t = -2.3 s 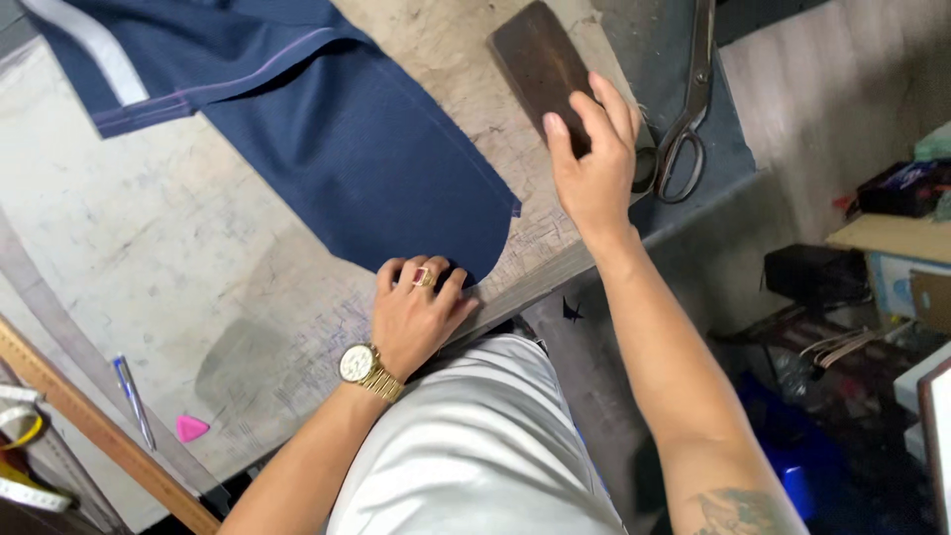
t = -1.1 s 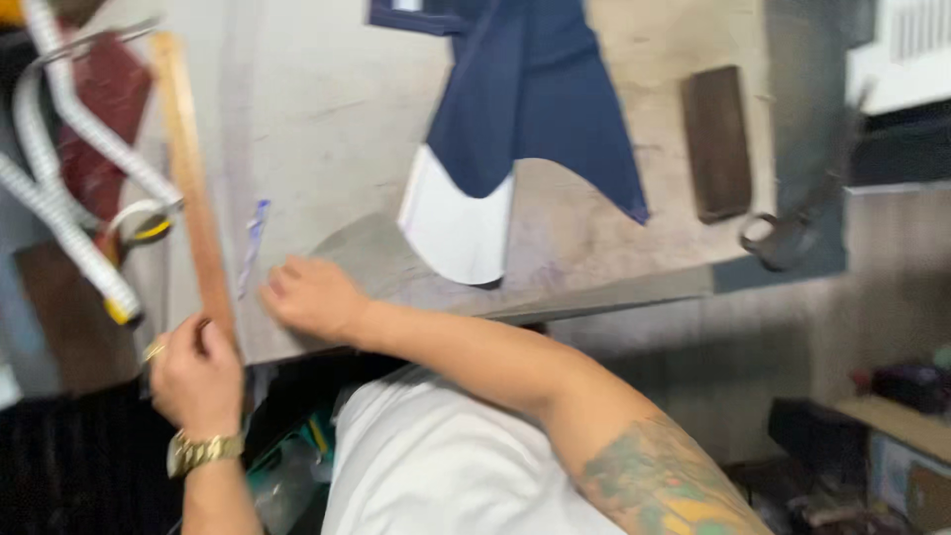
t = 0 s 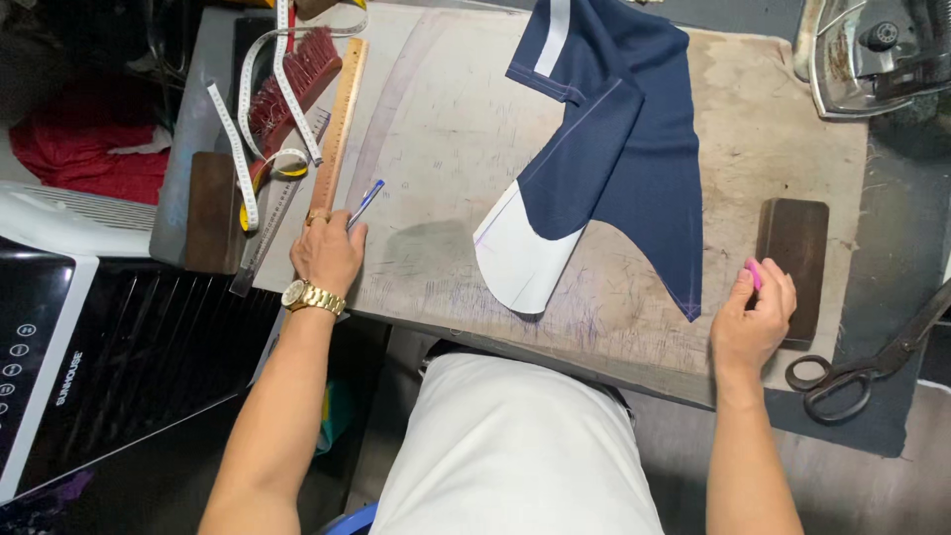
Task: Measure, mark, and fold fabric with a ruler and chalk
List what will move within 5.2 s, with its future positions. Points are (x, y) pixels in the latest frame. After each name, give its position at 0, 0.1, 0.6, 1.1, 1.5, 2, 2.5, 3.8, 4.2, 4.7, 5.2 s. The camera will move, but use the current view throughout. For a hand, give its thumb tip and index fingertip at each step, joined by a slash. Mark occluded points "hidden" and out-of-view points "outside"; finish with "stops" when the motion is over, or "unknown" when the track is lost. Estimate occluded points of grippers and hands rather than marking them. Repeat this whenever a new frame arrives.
pink triangular chalk: (753, 273) (752, 273) (767, 268) (812, 262) (839, 260) (771, 258) (744, 251) (723, 244) (737, 333) (811, 329) (900, 358)
clear curved ruler: (380, 119) (380, 119) (380, 119) (628, 205) (698, 237) (698, 235) (695, 232) (690, 232) (690, 233) (649, 215) (652, 282)
blue ballpoint pen: (363, 205) (363, 205) (331, 161) hidden hidden hidden hidden hidden hidden hidden (373, 162)
left hand: (362, 227)/(348, 219) (356, 219)/(349, 228) (347, 201)/(342, 206) (632, 255)/(632, 252) (685, 294)/(658, 298) (691, 314)/(692, 269) (691, 312)/(692, 266) (689, 311)/(688, 266) (678, 312)/(686, 272) (608, 314)/(591, 272) (556, 303)/(574, 288)
right hand: (747, 274)/(752, 261) (748, 274)/(752, 262) (759, 272)/(761, 260) (784, 260)/(789, 257) (796, 264)/(795, 254) (746, 275)/(739, 270) (726, 271)/(725, 263) (706, 263)/(698, 262) (718, 358)/(720, 349) (777, 344)/(772, 346) (844, 369)/(825, 358)

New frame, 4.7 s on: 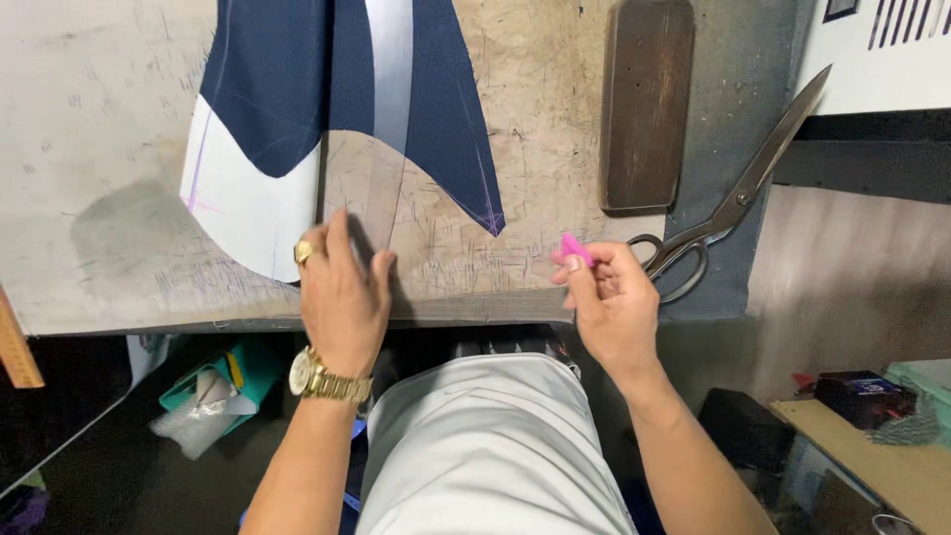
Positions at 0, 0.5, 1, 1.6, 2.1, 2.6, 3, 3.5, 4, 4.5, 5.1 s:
pink triangular chalk: (574, 250) (639, 262) (547, 256) (530, 245) (531, 250) (533, 247) (534, 244) (534, 244) (535, 245) (538, 257) (426, 187)
clear curved ruler: (391, 111) (429, 201) (360, 91) (357, 63) (365, 68) (370, 70) (356, 59) (358, 60) (358, 46) outside outside
left hand: (389, 257)/(342, 213) (287, 278)/(313, 248) (329, 40)/(363, 42) (390, 169)/(421, 137) (393, 171)/(417, 139) (395, 170)/(419, 138) (393, 171)/(420, 145) (394, 170)/(423, 146) (446, 145)/(456, 155) (457, 173)/(495, 200) (446, 172)/(466, 185)
right hand: (570, 255)/(570, 256) (641, 273)/(629, 256) (544, 263)/(548, 241) (525, 250)/(529, 237) (528, 253)/(528, 240) (530, 251)/(531, 242) (528, 248)/(529, 242) (528, 248)/(529, 241) (531, 249)/(532, 239) (533, 253)/(543, 237) (442, 197)/(433, 184)

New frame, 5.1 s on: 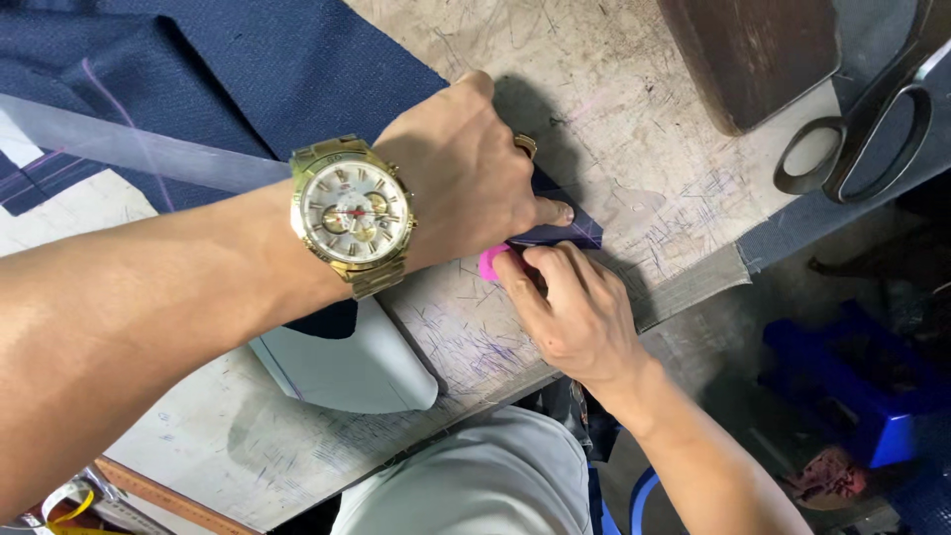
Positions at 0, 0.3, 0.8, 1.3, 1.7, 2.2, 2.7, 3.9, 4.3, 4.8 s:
navy fabric piece with white panel: (230, 104) (230, 104) (230, 104) (230, 104) (230, 104) (230, 104) (230, 104) (182, 189) (151, 175) (165, 180)
pink triangular chalk: (492, 263) (491, 264) (544, 261) (705, 301) (693, 267) (695, 178) hidden hidden hidden hidden
clear curved ruler: (223, 168) (229, 170) (237, 174) (272, 186) (201, 280) (17, 477) hidden hidden hidden hidden
left hand: (501, 224)/(528, 215) (497, 218)/(536, 216) (505, 219)/(557, 217) (477, 202)/(523, 191) (414, 243)/(416, 221) (62, 518)/(21, 504) outside (160, 338)/(95, 320) (140, 327)/(63, 297) (230, 371)/(163, 340)
right hand: (516, 261)/(498, 254) (512, 262)/(494, 253) (566, 269)/(553, 251) (711, 311)/(714, 290) (688, 277)/(684, 260) (707, 182)/(741, 151) (564, 222)/(607, 170) (243, 153)/(186, 111) (253, 198)/(209, 152) (315, 205)/(278, 156)

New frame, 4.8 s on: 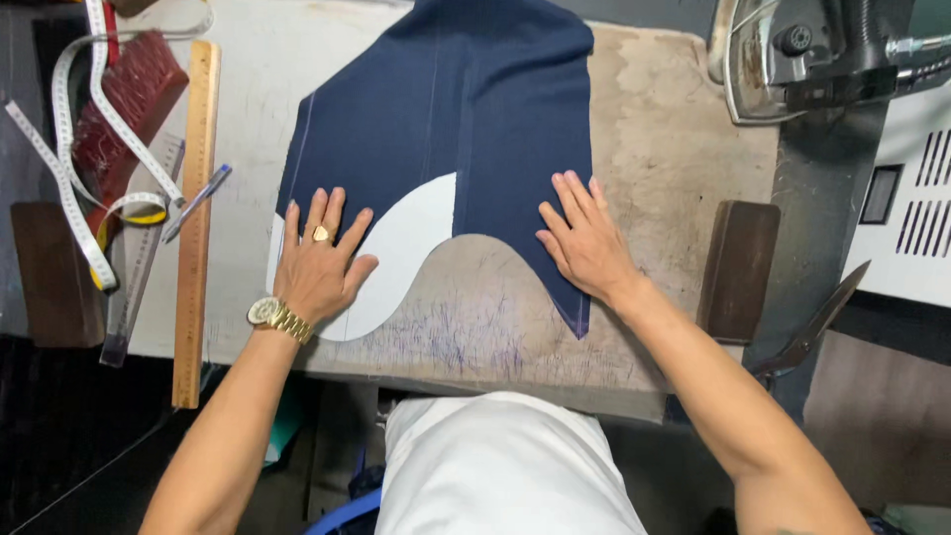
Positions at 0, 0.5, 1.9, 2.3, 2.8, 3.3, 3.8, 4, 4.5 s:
yellow and white measuring tape: (122, 134) (122, 134) (122, 134) (122, 134) (122, 134) (87, 104) (296, 197) (363, 229) (490, 232)
left hand: (376, 261)/(369, 214) (486, 218)/(509, 196) (240, 307)/(244, 293) (292, 313)/(295, 316) (110, 251)/(84, 265) (144, 171)/(143, 167) (486, 335)/(484, 334) (555, 346)/(542, 341) (582, 341)/(582, 339)
right hand: (532, 234)/(538, 205) (567, 299)/(572, 282) (421, 353)/(420, 335) (581, 293)/(599, 287) (585, 339)/(595, 332) (444, 305)/(456, 287) (506, 355)/(516, 335) (555, 362)/(570, 340) (594, 349)/(593, 344)

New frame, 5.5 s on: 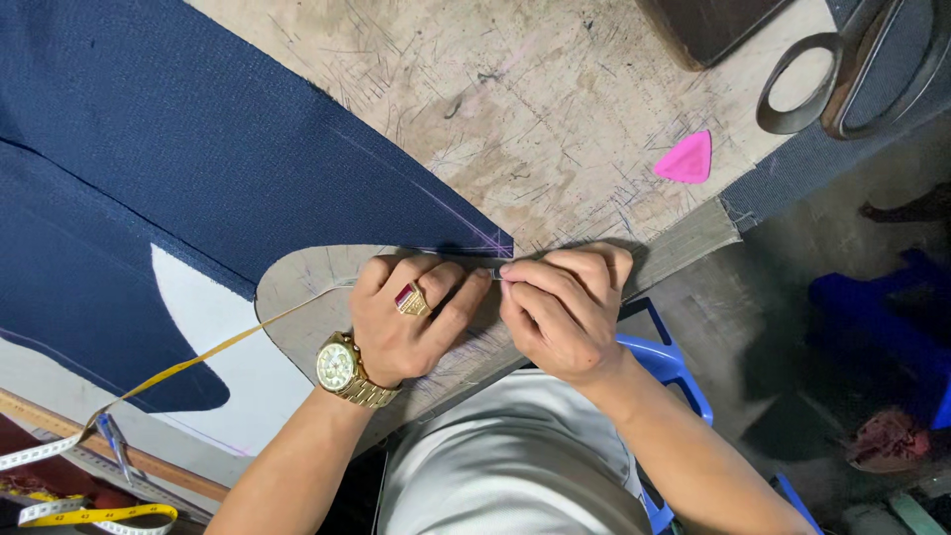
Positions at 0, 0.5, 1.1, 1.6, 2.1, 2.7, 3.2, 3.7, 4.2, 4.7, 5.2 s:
yellow and white measuring tape: (186, 364) (196, 358) (196, 354) (190, 357) (174, 362) (161, 361) (157, 364) (140, 367) (125, 373) (124, 371) (116, 372)
left hand: (475, 295)/(483, 279) (474, 282)/(480, 264) (475, 275)/(479, 266) (471, 278)/(478, 262) (438, 272)/(440, 258) (428, 282)/(438, 259) (422, 278)/(438, 257) (420, 276)/(432, 257) (381, 281)/(392, 265) (379, 280)/(393, 258) (379, 281)/(396, 257)
right hand: (505, 272)/(510, 298) (513, 261)/(516, 288) (514, 258)/(516, 288) (502, 260)/(502, 286) (497, 259)/(492, 281) (488, 258)/(492, 279) (481, 259)/(486, 276) (446, 258)/(447, 273) (440, 264)/(449, 277) (439, 262)/(454, 279) (400, 268)/(417, 281)

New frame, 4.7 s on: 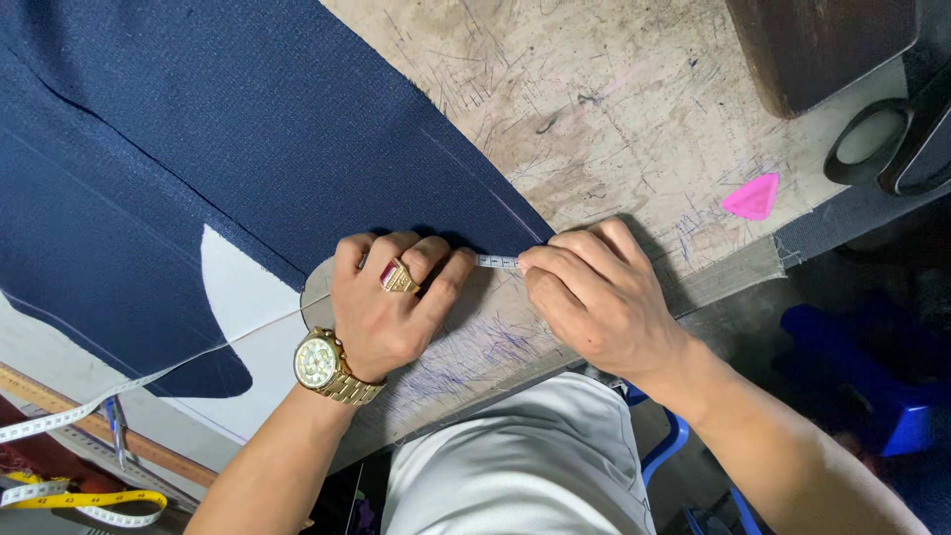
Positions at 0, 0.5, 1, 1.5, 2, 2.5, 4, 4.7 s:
yellow and white measuring tape: (208, 352) (200, 353) (177, 359) (167, 361) (141, 370) (107, 373) (74, 369) (70, 371)
left hand: (458, 278)/(466, 256) (459, 279)/(469, 256) (417, 280)/(428, 258) (420, 268)/(427, 252) (419, 262)/(421, 252) (378, 263)/(374, 249) (343, 258)/(355, 251) (281, 292)/(278, 274)
right hand: (528, 266)/(533, 284) (490, 269)/(496, 282) (489, 268)/(486, 280) (496, 265)/(488, 280) (455, 264)/(461, 280) (430, 255)/(443, 274) (407, 255)/(416, 268) (343, 249)/(366, 263)

